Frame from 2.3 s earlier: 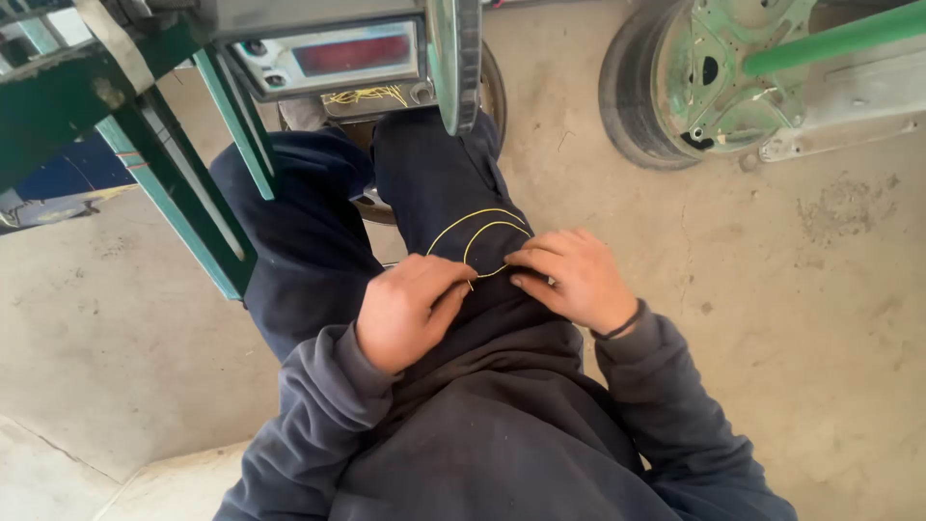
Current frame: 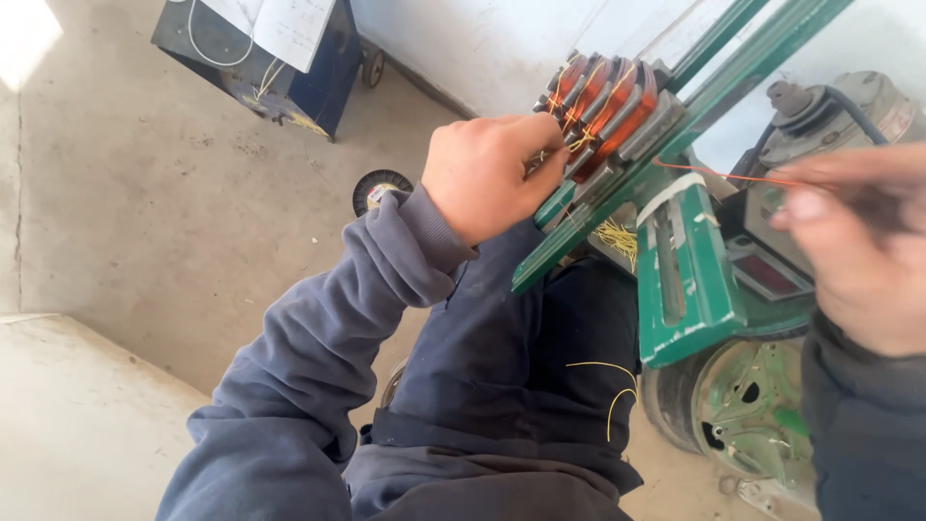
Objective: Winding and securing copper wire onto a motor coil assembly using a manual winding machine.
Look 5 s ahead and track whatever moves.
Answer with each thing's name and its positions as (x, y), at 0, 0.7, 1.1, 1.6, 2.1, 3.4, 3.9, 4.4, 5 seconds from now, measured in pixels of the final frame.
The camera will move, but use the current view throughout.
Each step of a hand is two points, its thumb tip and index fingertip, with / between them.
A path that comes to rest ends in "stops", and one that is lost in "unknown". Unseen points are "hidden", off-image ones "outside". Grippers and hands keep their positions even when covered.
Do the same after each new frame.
yellow tie string: (576, 143) (578, 141) (581, 156) hidden hidden (589, 181) (582, 197) (575, 181) (573, 171)
thin copper wire end: hidden (654, 164) (629, 189) (648, 186) (637, 187) (637, 195) (643, 208) hidden hidden
left hand: (560, 153)/(551, 152) (560, 152)/(547, 154) (569, 156)/(555, 151) (570, 144)/(570, 135) (565, 150)/(559, 147) (565, 171)/(569, 162) (567, 192)/(564, 181) (559, 178)/(573, 159) (560, 180)/(561, 163)

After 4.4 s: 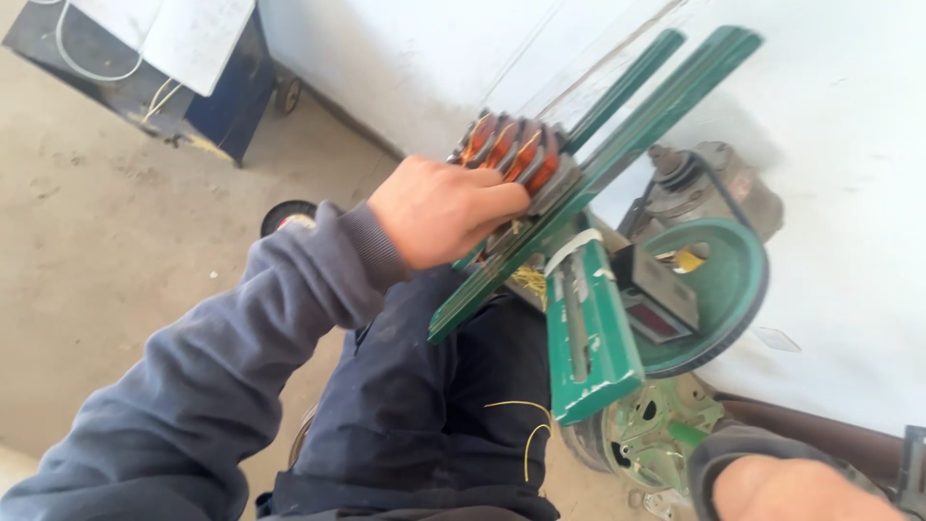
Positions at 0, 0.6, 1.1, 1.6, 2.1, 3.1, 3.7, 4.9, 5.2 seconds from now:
yellow tie string: (517, 226) (517, 215) (493, 192) (512, 194) (513, 187) (528, 196) (533, 199) (535, 184) (543, 186)
left hand: (502, 222)/(515, 205) (502, 224)/(504, 209) (468, 210)/(477, 193) (501, 213)/(493, 222) (513, 235)/(517, 214) (503, 228)/(509, 221) (512, 214)/(515, 203) (474, 259)/(489, 251) (504, 230)/(510, 223)
right hand: (900, 440)/(904, 438) (571, 243)/(557, 215) (536, 202)/(543, 179) (537, 213)/(541, 195) (536, 220)/(529, 197) (539, 209)/(535, 190) (539, 214)/(558, 206) (562, 156)/(581, 158) (562, 165)/(583, 161)

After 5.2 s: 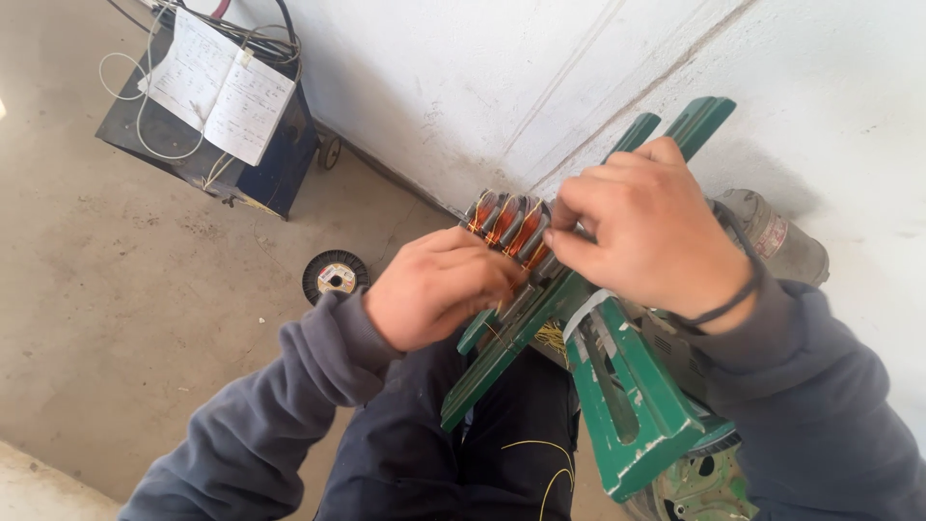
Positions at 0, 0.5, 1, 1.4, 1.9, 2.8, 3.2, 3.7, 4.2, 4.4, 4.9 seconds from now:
green winding frame with copper coils: (541, 260) (541, 260) (541, 260) (541, 260) (541, 260) (541, 260) (541, 260) (558, 267) (651, 344) (624, 339) (572, 313)
yellow tie string: (524, 266) (522, 275) (510, 266) (504, 273) (505, 270) (513, 274) (519, 264) (555, 280) hidden hidden hidden
left hand: (497, 299)/(500, 296) (530, 284)/(521, 264) (504, 273)/(504, 261) (498, 277)/(497, 265) (494, 279)/(499, 281) (489, 288)/(498, 282) (477, 316)/(489, 313) (460, 371)/(468, 362) (481, 476)/(479, 399) outside/(514, 451) (440, 465)/(457, 434)
right hand: (552, 234)/(573, 230) (530, 290)/(547, 268) (534, 275)/(546, 260) (520, 286)/(540, 272) (517, 273)/(509, 260) (534, 265)/(543, 264) (554, 214)/(573, 220) (790, 349)/(805, 309) (718, 501)/(718, 490) (689, 499)/(689, 490) (591, 505)/(595, 480)

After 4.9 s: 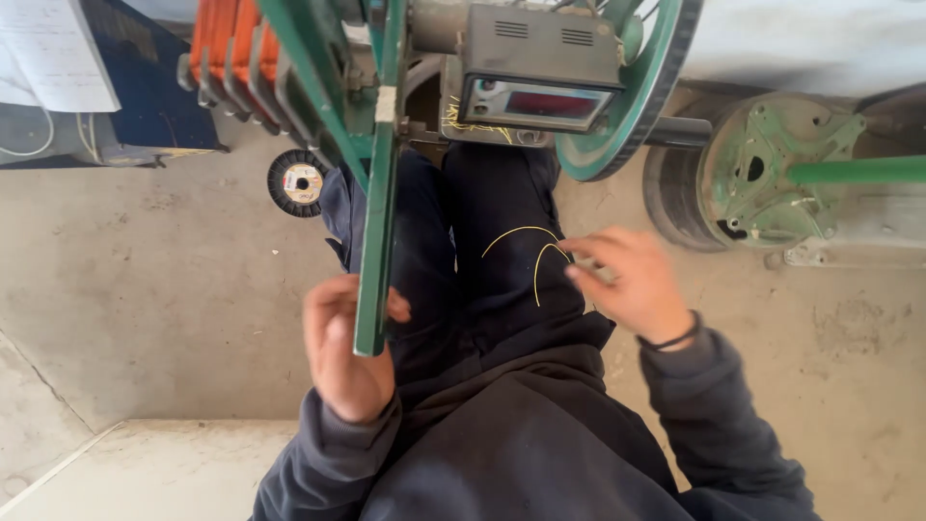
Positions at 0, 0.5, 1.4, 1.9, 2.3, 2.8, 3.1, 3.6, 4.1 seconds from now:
green winding frame with copper coils: (318, 80) (287, 76) stops
yellow tie string: (540, 260) (526, 288) (490, 258) (504, 280) (496, 277) (495, 278) (493, 272) (492, 274) (484, 283)
left hand: (341, 322)/(359, 285) (512, 298)/(504, 242) (478, 261)/(478, 257) (500, 274)/(490, 272) (484, 271)/(485, 287) (482, 270)/(486, 284) (479, 270)/(487, 273) (487, 271)/(481, 255) (476, 281)/(476, 276)
right hand: (570, 273)/(564, 248) (534, 293)/(539, 291) (522, 316)/(520, 308) (517, 279)/(515, 274) (515, 290)/(512, 264) (527, 268)/(510, 241) (506, 281)/(507, 268) (501, 279)/(504, 271) (490, 289)/(493, 278)

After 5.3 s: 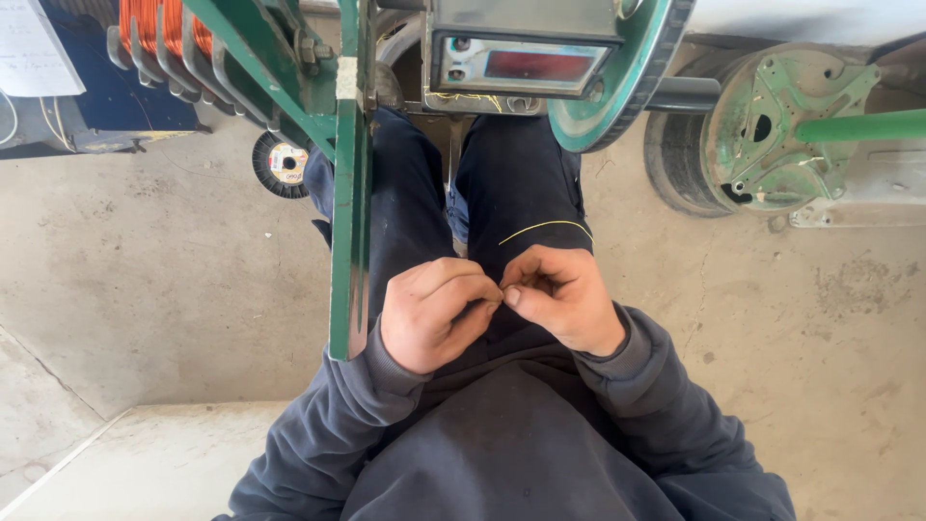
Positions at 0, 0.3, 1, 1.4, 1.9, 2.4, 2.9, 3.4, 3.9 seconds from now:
yellow tie string: (502, 295) (500, 292) (529, 311) (516, 315) (518, 313) (496, 301) (475, 289) (466, 282) (467, 267)
yellow string strand: hidden hidden (540, 261) (621, 224) (546, 295) (544, 240) (532, 234) stops
left hand: (491, 300)/(495, 288) (499, 311)/(505, 280) (520, 397)/(521, 394) (467, 381)/(472, 375) (543, 326)/(552, 265) (439, 289)/(442, 284) (430, 269)/(487, 260) (395, 282)/(447, 257) (363, 279)/(385, 277)
right hand: (511, 295)/(509, 291) (515, 288)/(510, 284) (551, 221)/(544, 216) (690, 172)/(695, 170) (573, 298)/(572, 290) (601, 255)/(602, 248) (563, 296)/(569, 243) (484, 289)/(486, 281) (542, 237)/(536, 238)

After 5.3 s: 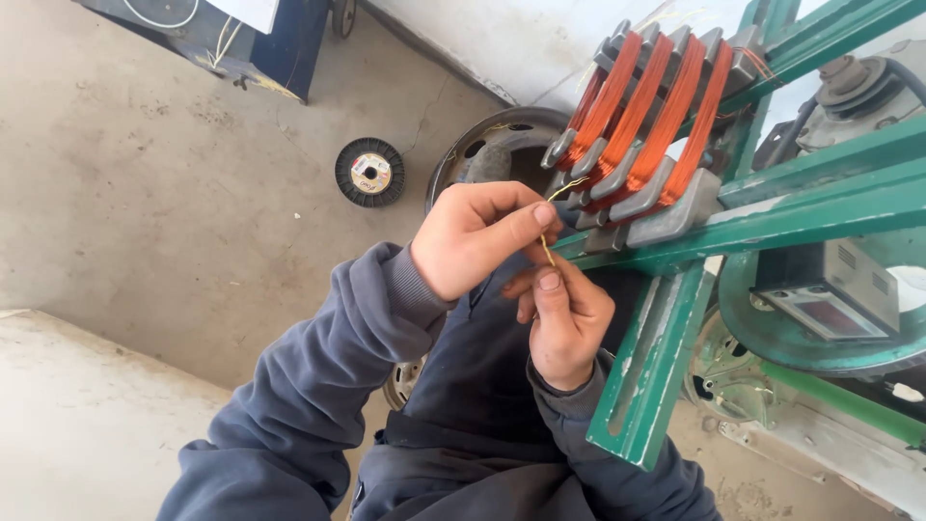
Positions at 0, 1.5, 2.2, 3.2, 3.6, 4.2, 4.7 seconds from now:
yellow tie string: (548, 232) (557, 200) (549, 155) (560, 172) (545, 171) (530, 183) (529, 185)
left hand: (538, 211)/(552, 227) (524, 120)/(576, 99) (499, 187)/(496, 175) (521, 212)/(551, 194) (510, 198)/(530, 192) (521, 208)/(530, 201) (506, 197)/(521, 187)
right hand: (551, 274)/(533, 244) (561, 221)/(524, 196) (556, 215)/(521, 213) (522, 228)/(512, 229) unknown

